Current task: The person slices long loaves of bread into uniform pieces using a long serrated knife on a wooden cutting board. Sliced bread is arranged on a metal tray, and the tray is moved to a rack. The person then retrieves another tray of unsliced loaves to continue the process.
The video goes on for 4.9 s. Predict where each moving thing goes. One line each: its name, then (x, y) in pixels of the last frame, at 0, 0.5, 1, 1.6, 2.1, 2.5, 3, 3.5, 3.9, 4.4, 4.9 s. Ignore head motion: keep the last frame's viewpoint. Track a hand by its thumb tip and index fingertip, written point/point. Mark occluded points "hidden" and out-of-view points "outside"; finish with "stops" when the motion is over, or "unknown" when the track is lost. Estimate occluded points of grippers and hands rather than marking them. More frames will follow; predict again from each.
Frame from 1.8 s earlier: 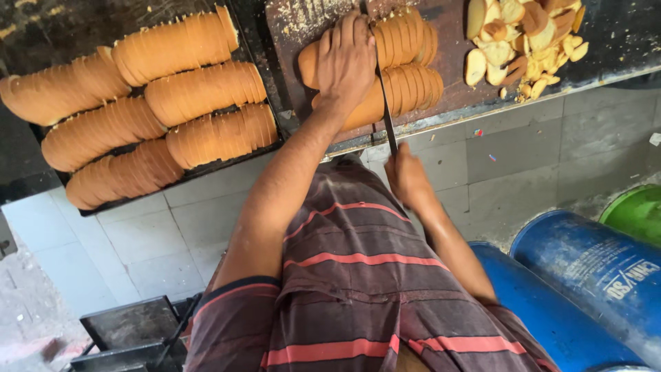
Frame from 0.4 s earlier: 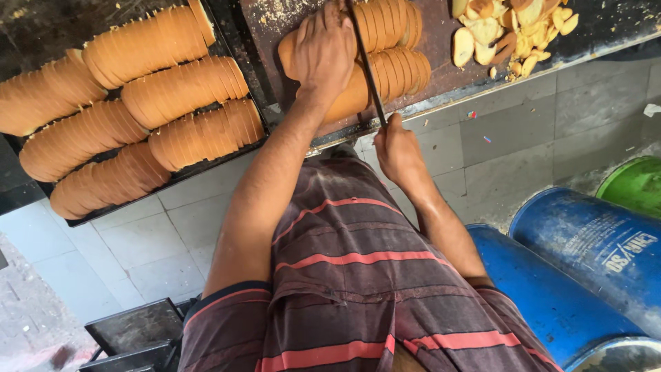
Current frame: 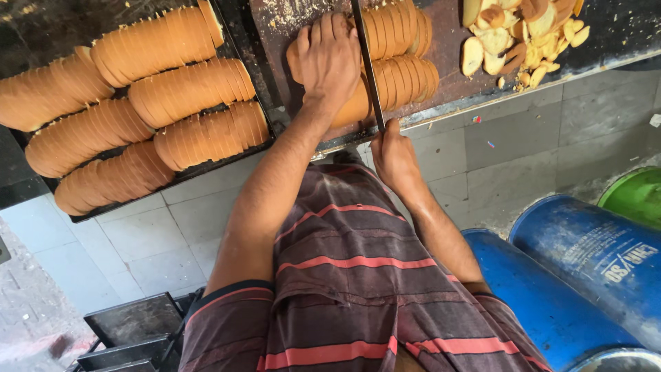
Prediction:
long serrated knife: (369, 70) (371, 82) (373, 98) (368, 97) (365, 116) (369, 109) (368, 75) (371, 94) (366, 83) (370, 112) (369, 123)
left hand: (353, 32)/(338, 18) (355, 31)/(340, 15) (356, 34)/(342, 13) (355, 34)/(344, 2) (354, 39)/(354, 11) (354, 33)/(341, 5) (353, 38)/(338, 20) (352, 37)/(341, 17) stops
right hand: (378, 134)/(388, 131) (382, 151)/(394, 147) (385, 163)/(396, 160) (373, 151)/(383, 146) (367, 144)/(375, 135) (375, 133)/(382, 126) (380, 147)/(388, 143) (385, 164)/(394, 159) (376, 154)/(388, 147) (379, 163)/(386, 159) (376, 165)/(384, 161)

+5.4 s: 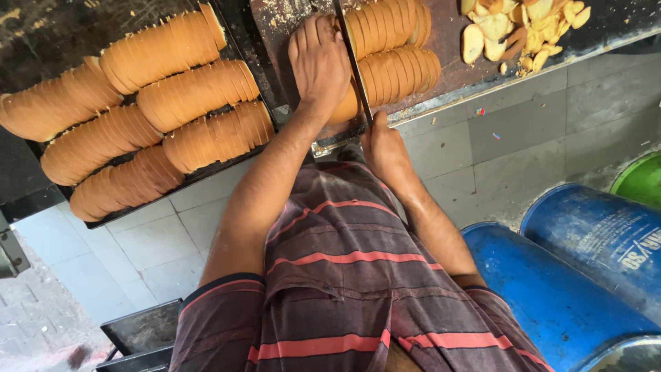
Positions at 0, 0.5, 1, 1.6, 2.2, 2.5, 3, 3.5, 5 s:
long serrated knife: (354, 67) (357, 71) (357, 81) (367, 120) (362, 70) (355, 69) (353, 70) (357, 90) (346, 67)
long bread loaf: (367, 30) (371, 32) (373, 32) (375, 30) (380, 29) (378, 29) (375, 28) stops
left hand: (338, 34)/(326, 16) (342, 36)/(330, 17) (343, 34)/(333, 16) (343, 35)/(333, 17) (340, 30)/(333, 12) (335, 32)/(325, 18) (336, 31)/(326, 16) (336, 30)/(327, 14) (325, 30)/(319, 25)
right hand: (365, 131)/(376, 124) (367, 132)/(377, 128) (372, 148)/(382, 143) (372, 156)/(381, 152) (378, 140)/(388, 137) (368, 136)/(378, 132) (367, 141)/(376, 138) (369, 155)/(379, 151) (360, 136)/(370, 129)

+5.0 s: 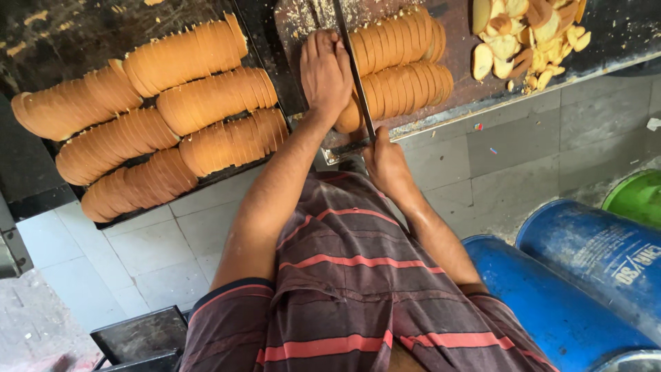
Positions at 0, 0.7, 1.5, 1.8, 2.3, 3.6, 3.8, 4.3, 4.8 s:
long serrated knife: (356, 77) (366, 110) (367, 137) (366, 135) (368, 78) (366, 117) (367, 126) (359, 84) (362, 97)
long bread loaf: (393, 93) (398, 90) (397, 92) (400, 93) (404, 89) (405, 87) (407, 90) stops
long bread loaf: (383, 44) (389, 41) (388, 44) (392, 44) (397, 41) (399, 39) stops
right hand: (368, 144)/(377, 137) (377, 173)/(386, 166) (374, 175)/(383, 170) (369, 166)/(378, 161) (378, 145)/(388, 139) (380, 175)/(387, 170) (363, 144)/(373, 138) (372, 151)/(382, 142) (373, 165)/(385, 159)

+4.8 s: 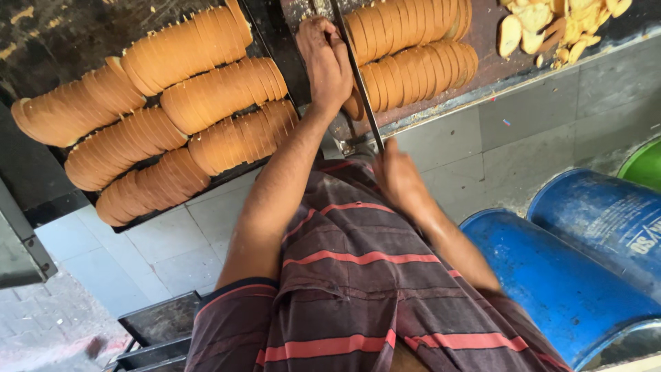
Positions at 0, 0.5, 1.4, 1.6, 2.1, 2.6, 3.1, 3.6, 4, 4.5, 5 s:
long serrated knife: (362, 88) (365, 105) (371, 125) (362, 128) (355, 72) (348, 71) (354, 91) (361, 112) (361, 109) (366, 120) (368, 112)
long bread loaf: (412, 75) (420, 72) (425, 73) (424, 76) (419, 76) (416, 71) (408, 59) (409, 52) (420, 49) (436, 56) (447, 73)
long bread loaf: (403, 25) (414, 17) (421, 18) (422, 24) (410, 27) (402, 20) (391, 5) outside outside (431, 1) (446, 21)
right hand: (376, 159)/(388, 152) (378, 170)/(389, 161) (381, 173)/(391, 166) (365, 151)/(372, 141) (375, 141)/(386, 137) (366, 139)/(376, 134) (369, 159)/(382, 150) (374, 169)/(385, 164) (373, 161)/(385, 155) (381, 168)/(389, 164) (379, 155)/(388, 151)

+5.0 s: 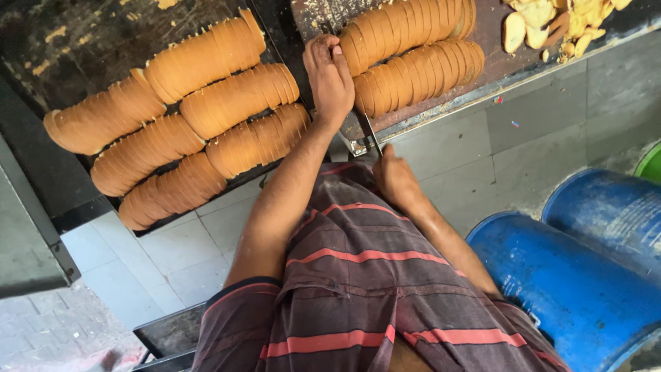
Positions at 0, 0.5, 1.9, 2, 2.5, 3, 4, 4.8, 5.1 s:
long serrated knife: (367, 122) (361, 95) outside outside outside outside outside stops
long bread loaf: (419, 76) (403, 88) (403, 88) (403, 88) (403, 88) (403, 88) (383, 114) (176, 124) (85, 93)
long bread loaf: (406, 29) (385, 43) stops
bread end slice: hidden hidden (312, 68) (312, 68) (310, 62) (286, 90) hidden hidden hidden
left hand: (337, 51)/(335, 40) (360, 113)/(338, 48) outside outside (329, 63)/(299, 47) (297, 87)/(280, 70) (360, 133)/(319, 94) (206, 137)/(145, 101) (106, 108)/(45, 78)
right hand: (379, 163)/(387, 159) (379, 159)/(388, 150) (497, 47)/(501, 39) (527, 40)/(533, 37) (500, 21)/(520, 1) (502, 10)/outside (413, 124)/(431, 59) (244, 114)/(195, 54) (138, 95)/(86, 45)

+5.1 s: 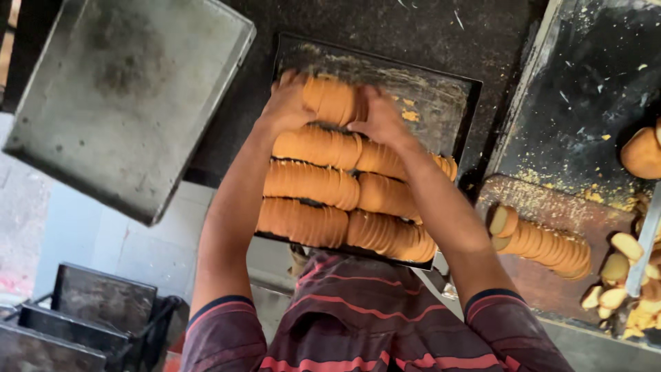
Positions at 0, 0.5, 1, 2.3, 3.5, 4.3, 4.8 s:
long bread loaf: (328, 100) (312, 98) (312, 98) (312, 98) (312, 98) (262, 159) (148, 290)
long bread loaf: (540, 244) (540, 244) (532, 250) (442, 137) (392, 129) (370, 164) (258, 222)
black metal baking tray: (362, 153) (362, 153) (362, 153) (362, 153) (337, 157) (320, 218) (235, 300)
left hand: (316, 112)/(309, 68) (330, 135)/(312, 96) (465, 248)/(511, 200) (416, 155)/(420, 109) (218, 213)/(229, 231) (225, 367)/outside outside
right hand: (349, 128)/(359, 82) (396, 167)/(411, 144) (529, 273)/(580, 256) (460, 167)/(488, 124) (432, 245)/(447, 238) (454, 244)/(433, 232) (386, 313)/(373, 270)

